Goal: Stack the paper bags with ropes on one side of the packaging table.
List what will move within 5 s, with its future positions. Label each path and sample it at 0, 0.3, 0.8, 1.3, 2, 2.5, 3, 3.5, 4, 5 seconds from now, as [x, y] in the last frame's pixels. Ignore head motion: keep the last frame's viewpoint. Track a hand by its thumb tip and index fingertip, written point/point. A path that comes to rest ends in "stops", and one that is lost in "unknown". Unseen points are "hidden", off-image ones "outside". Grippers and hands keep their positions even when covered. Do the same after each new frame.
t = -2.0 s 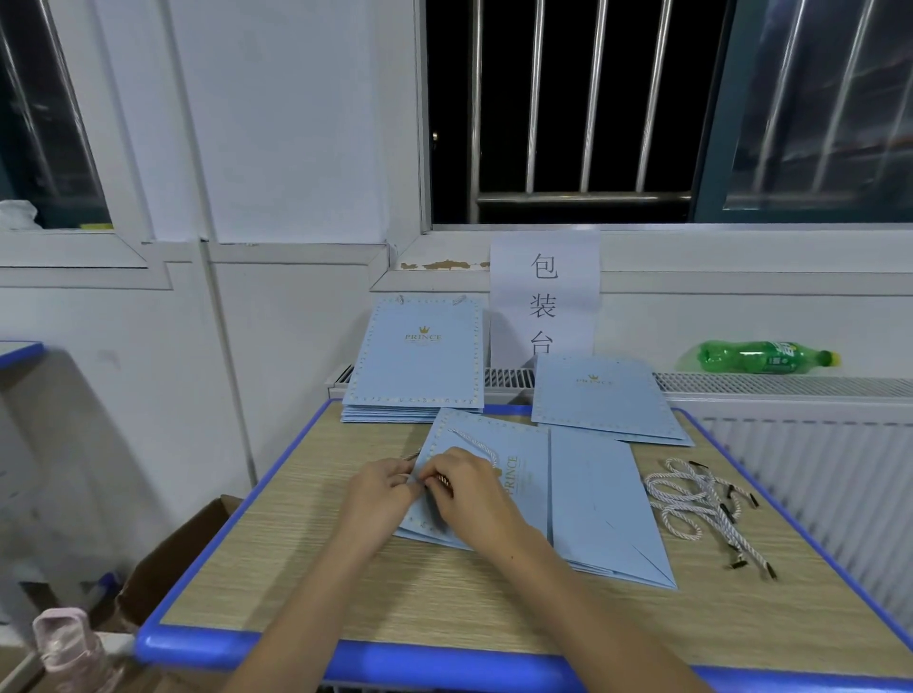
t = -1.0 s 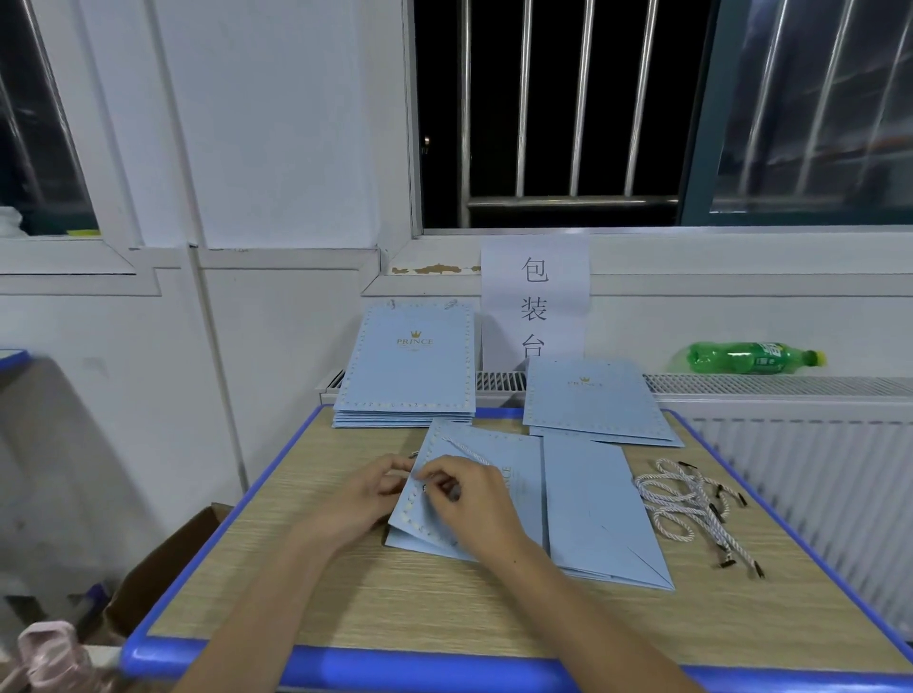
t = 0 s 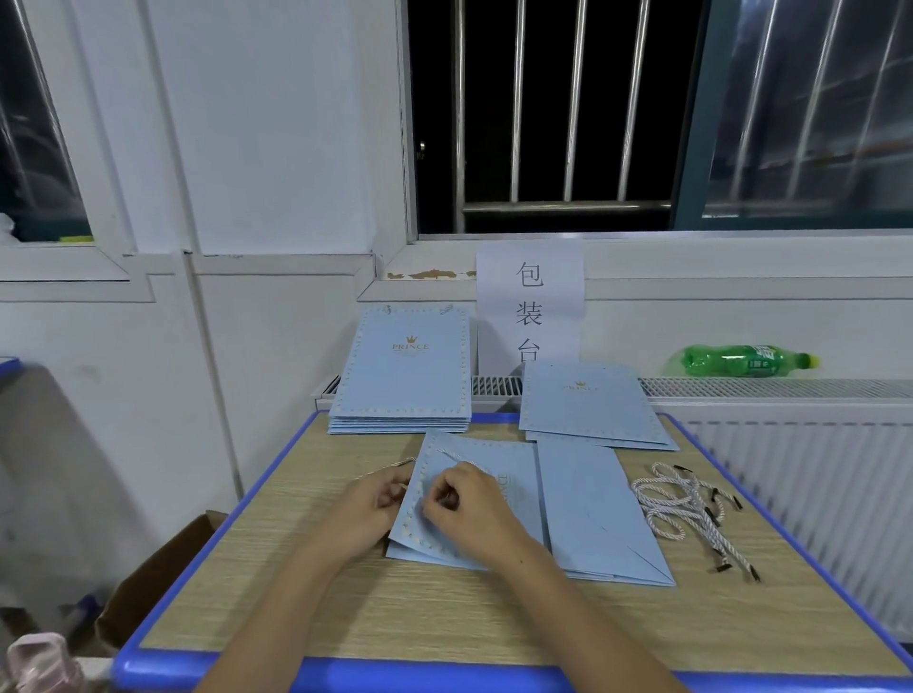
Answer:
white twisted rope handle: [454, 459] [457, 458] [461, 458] [428, 483] [358, 458] [354, 485] [327, 505] stops
left hand: [412, 506]/[436, 479] [409, 493]/[427, 483] [431, 509]/[429, 456] [443, 513]/[435, 520] [350, 464]/[342, 491] [316, 483]/[340, 474] [444, 470]/[449, 451] [443, 477]/[425, 446] [441, 477]/[424, 449] [480, 599]/[466, 493]
right hand: [421, 496]/[431, 506] [426, 486]/[432, 499] [429, 475]/[430, 490] [425, 469]/[419, 468] [412, 487]/[419, 449] [408, 510]/[404, 474] [405, 514]/[406, 483] [381, 560]/[397, 482] [375, 579]/[398, 481] [497, 519]/[498, 466]

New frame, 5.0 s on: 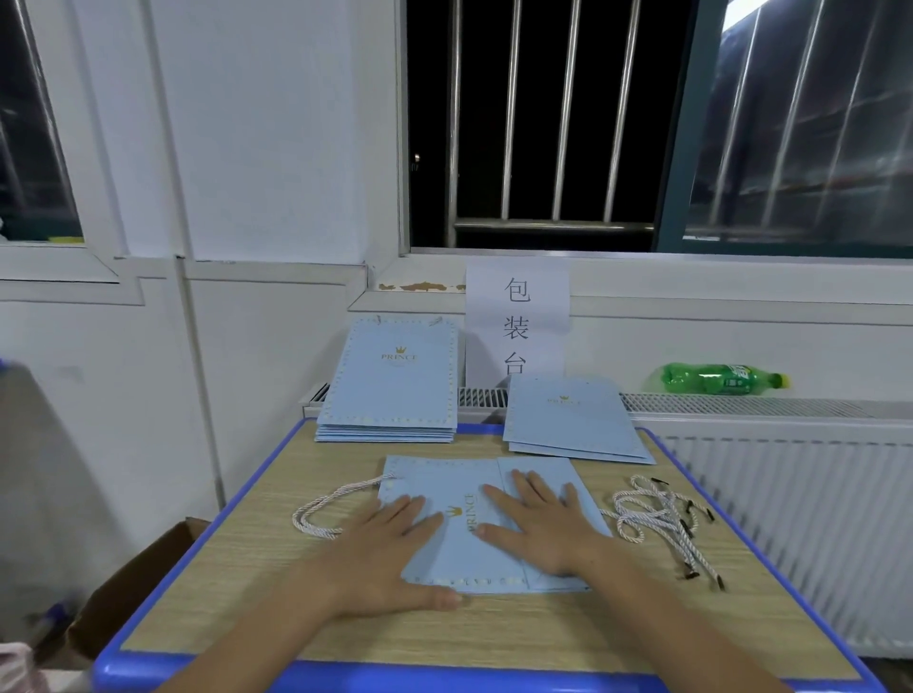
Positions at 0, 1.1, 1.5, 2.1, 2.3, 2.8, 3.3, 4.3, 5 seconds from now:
light blue paper bag: [488, 522] [470, 372] [458, 510] [449, 587] [442, 581] [454, 597] [448, 584] [457, 512] [415, 295]
white twisted rope handle: [307, 514] [400, 327] [447, 460] [458, 481] [458, 460] [442, 458] [450, 454] hidden hidden
left hand: [459, 605]/[449, 502] [442, 389]/[369, 325] [406, 461]/[403, 456] [412, 509]/[403, 510] [413, 517]/[405, 517] [453, 502]/[446, 464] [440, 508]/[421, 459] [397, 495]/[386, 512] [346, 310]/[343, 295]
right hand: [478, 527]/[481, 476] [496, 349]/[500, 367] [504, 479]/[512, 464] [454, 493]/[453, 480] [467, 473]/[467, 465] [456, 487]/[447, 468] [463, 498]/[471, 459] [521, 500]/[510, 480] [477, 305]/[477, 305]

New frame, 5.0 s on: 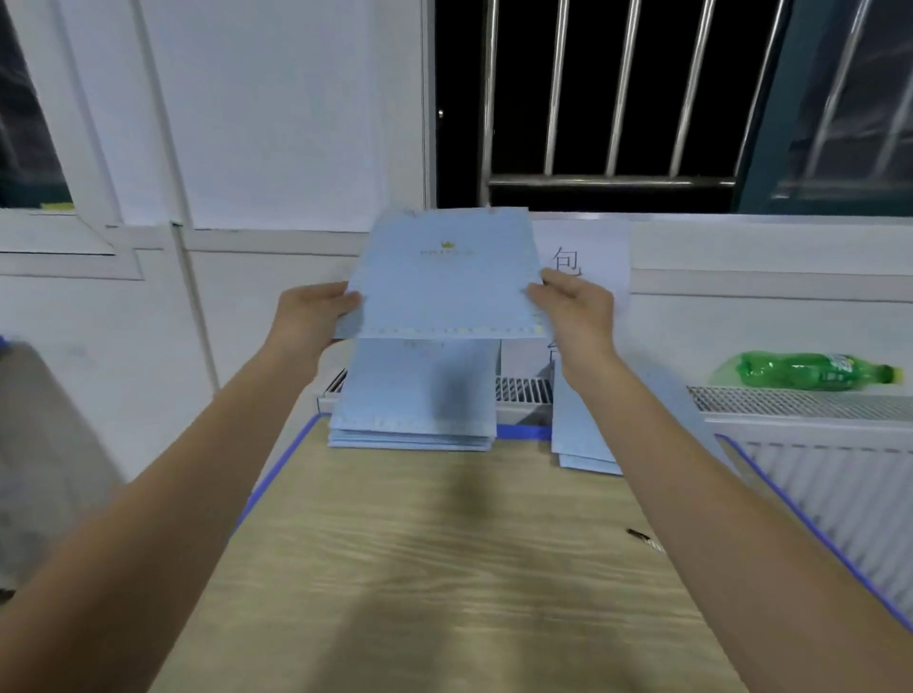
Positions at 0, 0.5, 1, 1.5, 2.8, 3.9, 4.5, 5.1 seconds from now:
light blue paper bag: [447, 274] [421, 360] [420, 365] stops
light blue paper bag: [642, 414] [642, 414] [642, 414] [642, 414] [628, 408] [522, 601] [492, 600] [504, 618]
white twisted rope handle: [649, 542] [649, 542] [649, 542] [649, 542] [649, 542] [649, 542] [793, 576] [768, 563]
left hand: [359, 294]/[356, 274] [391, 404]/[356, 356] [393, 440]/[355, 365] [391, 437]/[350, 370] [600, 436]/[575, 411] [425, 528]/[422, 533] [382, 532]/[364, 514] [408, 536]/[373, 536]
right hand: [527, 288]/[527, 288] [473, 393]/[490, 361] [440, 447]/[489, 368] [439, 441]/[490, 373] [666, 433]/[697, 445] [617, 502]/[627, 522] [654, 518]/[644, 522] [642, 476]/[637, 479]

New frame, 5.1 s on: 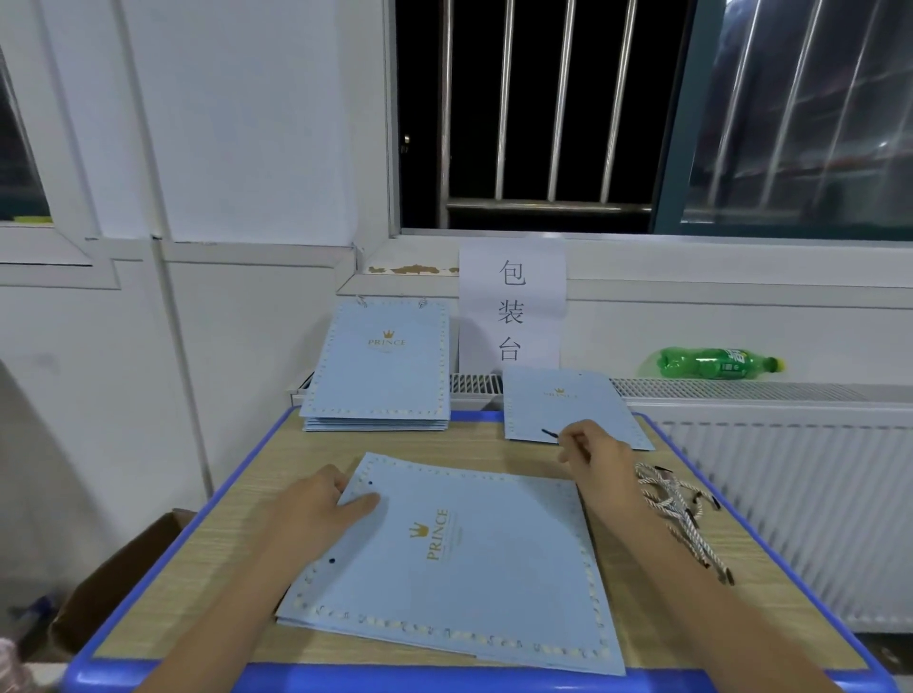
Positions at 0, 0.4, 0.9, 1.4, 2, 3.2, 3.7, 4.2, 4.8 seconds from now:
light blue paper bag: [456, 554] [464, 543] [475, 551] [479, 549] [480, 551] [485, 555] [463, 537] [461, 513] [485, 506]
white twisted rope handle: [645, 481] [570, 501] [517, 502] [514, 502] [518, 507] [517, 507] [519, 498] [489, 460] [440, 464]
left hand: [376, 488]/[346, 491] [394, 475]/[396, 460] [397, 489]/[403, 467] [389, 476]/[391, 478] [388, 475]/[410, 469] [389, 476]/[362, 491] [370, 477]/[368, 490] [363, 455]/[334, 473] [392, 493]/[400, 468]
right hand: [566, 437]/[562, 439] [439, 428]/[433, 424] [413, 456]/[403, 453] [404, 463]/[394, 462] [409, 463]/[391, 454] [405, 461]/[401, 470] [436, 468]/[422, 468] [581, 458]/[599, 462] [422, 494]/[439, 494]

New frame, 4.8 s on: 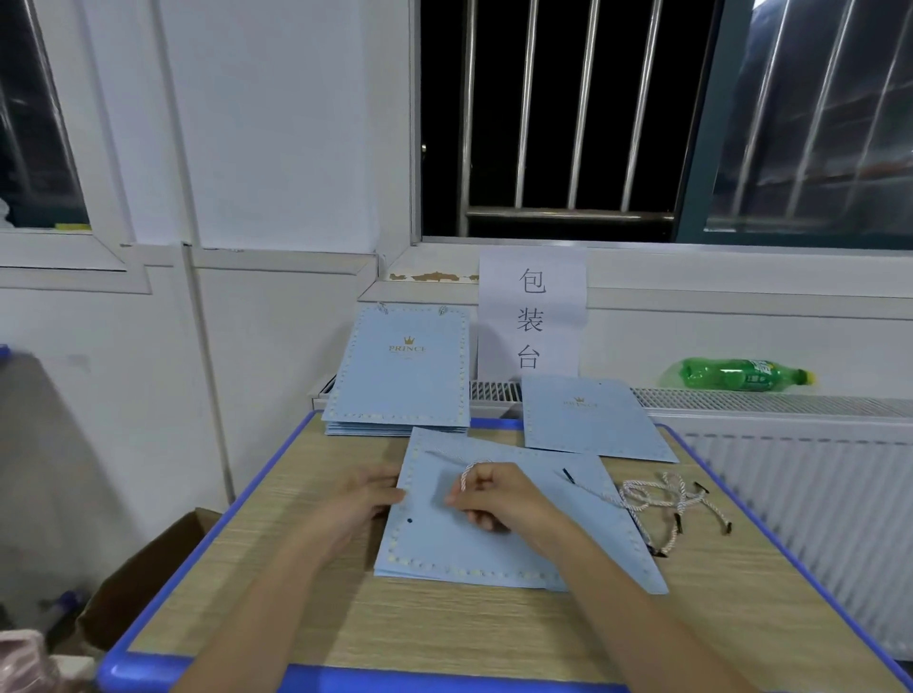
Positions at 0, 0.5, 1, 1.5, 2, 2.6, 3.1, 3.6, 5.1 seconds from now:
white twisted rope handle: [464, 472] [466, 471] [436, 472] [434, 467] [454, 463] [449, 460] [448, 467] [443, 468] [365, 432]
left hand: [414, 499]/[421, 473] [413, 514]/[427, 492] [406, 502]/[429, 493] [378, 471]/[390, 487] [413, 480]/[435, 462] [434, 507]/[436, 462] [406, 513]/[432, 485] [400, 501]/[412, 513] [382, 411]/[362, 426]
right hand: [444, 500]/[461, 501] [450, 494]/[447, 491] [418, 493]/[412, 497] [411, 494]/[400, 495] [417, 492]/[402, 492] [414, 493]/[417, 494] [418, 498]/[425, 507] [418, 498]/[423, 510] [437, 464]/[436, 458]

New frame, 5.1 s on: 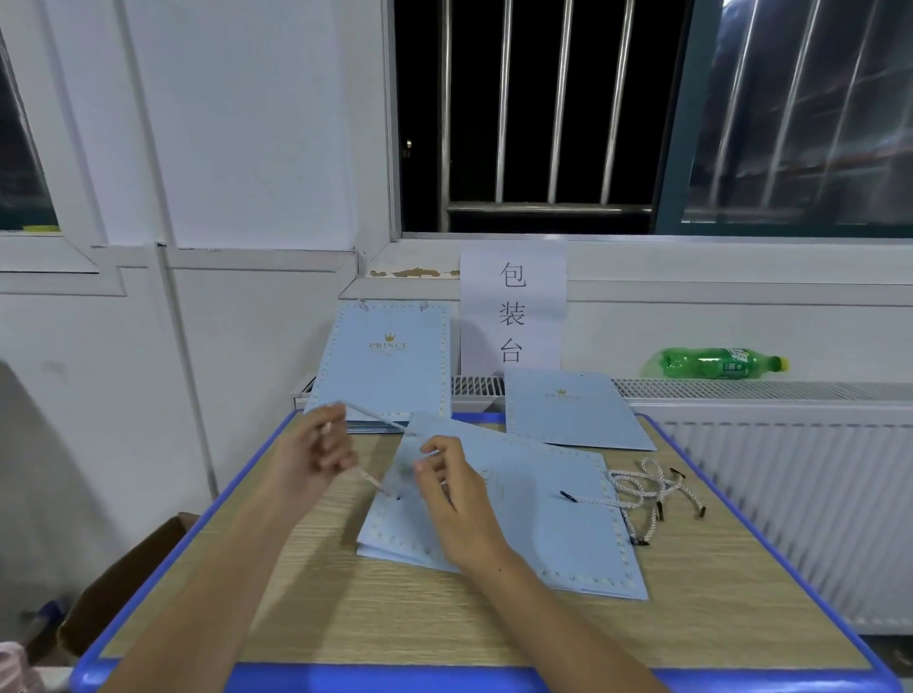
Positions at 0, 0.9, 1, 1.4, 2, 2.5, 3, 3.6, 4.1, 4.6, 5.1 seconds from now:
light blue paper bag: [499, 506] [483, 512] [481, 514] [481, 510] [470, 460] [479, 559] [484, 551] stops
white twisted rope handle: [340, 429] [295, 487] [295, 487] [295, 487] [320, 509] [315, 554] [306, 502] [299, 504] stops
white twisted rope handle: [623, 497] [623, 497] [623, 497] [623, 497] [623, 497] [623, 497] [623, 497] [635, 481] [607, 396] [498, 455] [492, 492]
left hand: [358, 407]/[338, 423] [403, 472]/[412, 452] [411, 472]/[414, 452] [428, 492]/[418, 458] [381, 424]/[381, 403] [374, 494]/[369, 523] [401, 464]/[383, 444] [409, 482]/[384, 493] [401, 486]/[373, 501] [387, 482]/[367, 499] [385, 483]/[373, 501]
right hand: [415, 459]/[413, 453] [365, 525]/[385, 473] [366, 527]/[386, 473] [415, 577]/[416, 509] [416, 319]/[437, 340] [424, 487]/[427, 456] [446, 476]/[462, 506] [613, 477]/[624, 488] [622, 371]/[615, 373] [537, 411]/[531, 419] [522, 467]/[491, 455]

